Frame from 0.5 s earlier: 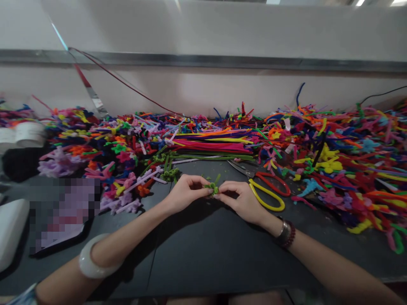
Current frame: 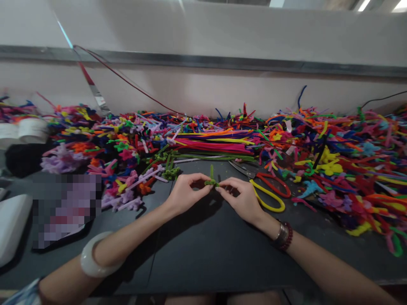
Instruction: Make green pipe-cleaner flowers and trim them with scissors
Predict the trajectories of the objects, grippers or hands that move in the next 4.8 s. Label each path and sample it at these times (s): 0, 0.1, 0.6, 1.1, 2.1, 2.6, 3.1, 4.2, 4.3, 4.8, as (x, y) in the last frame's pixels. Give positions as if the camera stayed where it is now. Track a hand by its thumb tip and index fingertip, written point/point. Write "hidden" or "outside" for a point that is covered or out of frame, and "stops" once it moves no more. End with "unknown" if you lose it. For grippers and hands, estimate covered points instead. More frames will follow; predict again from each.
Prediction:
green pipe-cleaner flower: (212, 181) (212, 182) (213, 182) (214, 184) (214, 187) (216, 192) (214, 183) (216, 186) (215, 188) (215, 181)
left hand: (212, 186)/(214, 185) (213, 188)/(215, 184) (213, 186)/(218, 182) (212, 186)/(216, 185) (215, 189)/(213, 191) (215, 194)/(215, 195) (210, 174)/(213, 183) (215, 187)/(215, 189) (215, 189)/(216, 191) (217, 190)/(216, 178)
right hand: (218, 188)/(218, 188) (220, 188)/(217, 189) (219, 188)/(217, 189) (219, 189)/(217, 192) (218, 192)/(218, 195) (219, 197)/(220, 200) (220, 186)/(219, 189) (219, 190)/(219, 195) (219, 192)/(221, 197) (221, 186)/(223, 190)

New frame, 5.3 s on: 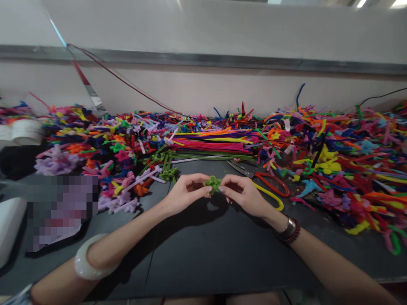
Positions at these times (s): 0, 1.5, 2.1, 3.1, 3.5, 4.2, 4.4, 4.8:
left hand: (213, 189)/(214, 185) (212, 191)/(213, 193) (212, 186)/(211, 186) (214, 189)/(213, 188) (212, 185)/(212, 187) (212, 192)/(214, 192) (212, 193)/(215, 195) (212, 188)/(214, 189)

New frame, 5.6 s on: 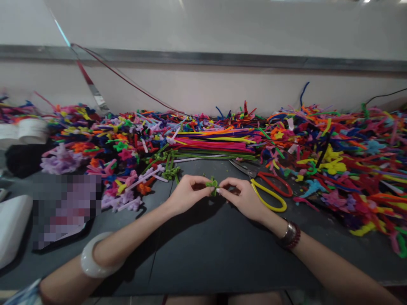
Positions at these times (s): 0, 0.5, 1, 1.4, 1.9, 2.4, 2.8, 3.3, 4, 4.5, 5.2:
green pipe-cleaner flower: (213, 185) (215, 188) (217, 185) (214, 188) (216, 193) (217, 184) (220, 186) (218, 193) (220, 186) (219, 183) (213, 187)
left hand: (214, 188)/(215, 190) (215, 185)/(218, 188) (216, 185)/(219, 184) (215, 189)/(216, 190) (214, 195)/(217, 198) (216, 182)/(218, 180) (219, 187)/(219, 195) (218, 197)/(215, 205) (215, 186)/(214, 199) (216, 187)/(215, 194) (216, 190)/(215, 186)
right hand: (218, 189)/(217, 192) (219, 188)/(220, 191) (222, 183)/(221, 187) (219, 190)/(220, 191) (219, 195)/(219, 198) (221, 183)/(218, 180) (220, 185)/(218, 186) (217, 192)/(219, 195) (222, 183)/(216, 189) (225, 182)/(217, 182) (219, 189)/(218, 189)

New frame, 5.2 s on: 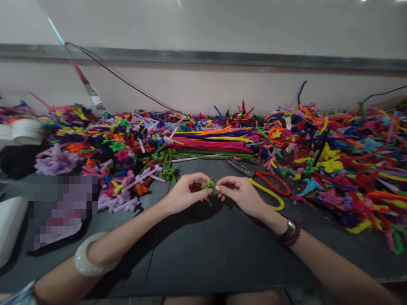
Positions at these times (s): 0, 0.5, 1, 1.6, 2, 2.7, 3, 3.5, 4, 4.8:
green pipe-cleaner flower: (211, 186) (211, 189) (211, 191) (211, 190) (210, 183) (211, 188) (212, 188) (213, 181) (213, 195) (215, 209)
left hand: (214, 190)/(212, 186) (211, 192)/(215, 196) (212, 194)/(216, 200) (214, 195)/(216, 201) (212, 183)/(210, 192) (211, 190)/(214, 194) (211, 190)/(214, 195) (211, 186)/(214, 184) (215, 195)/(212, 198) (217, 210)/(211, 211)
right hand: (216, 188)/(215, 188) (217, 190)/(217, 195) (216, 193)/(218, 199) (215, 194)/(217, 200) (215, 188)/(216, 188) (216, 193)/(215, 198) (214, 194)/(217, 200) (217, 187)/(220, 192) (218, 191)/(214, 185) (214, 203)/(213, 205)

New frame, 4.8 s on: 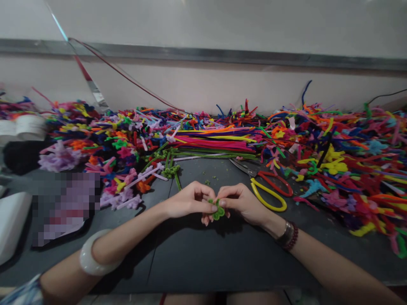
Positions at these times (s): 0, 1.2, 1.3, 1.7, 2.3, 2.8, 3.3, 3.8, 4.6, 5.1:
green pipe-cleaner flower: (218, 209) (218, 205) (218, 203) (219, 207) (218, 206) (217, 189) (215, 185) (215, 182) (215, 186) (216, 187)
left hand: (220, 210)/(214, 210) (222, 205)/(215, 207) (221, 205)/(215, 207) (222, 207)/(215, 209) (223, 206)/(216, 208) (215, 181)/(219, 187) (216, 182)/(214, 181) (217, 185)/(216, 181) (215, 188)/(216, 187) (212, 188)/(221, 182)
right hand: (217, 203)/(216, 205) (220, 190)/(222, 203) (221, 187)/(226, 205) (220, 203)/(231, 209) (219, 204)/(232, 209) (223, 185)/(224, 193) (219, 190)/(222, 191) (220, 186)/(221, 188) (217, 189)/(219, 193) (222, 187)/(215, 182)

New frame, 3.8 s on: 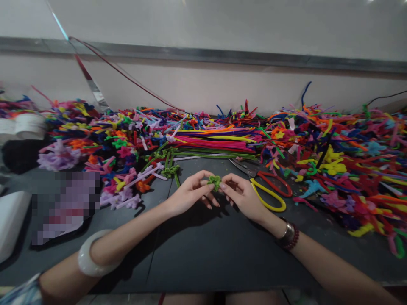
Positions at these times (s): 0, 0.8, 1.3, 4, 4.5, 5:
green pipe-cleaner flower: (215, 182) (214, 186) (216, 187) (202, 169) stops
scissors with yellow and red handles: (261, 181) (261, 181) (261, 181) hidden hidden (252, 194)
left hand: (217, 185)/(216, 181) (215, 188)/(215, 187) (212, 187)/(220, 182) (201, 172)/(208, 171) (205, 170)/(208, 170) (206, 176)/(210, 174)

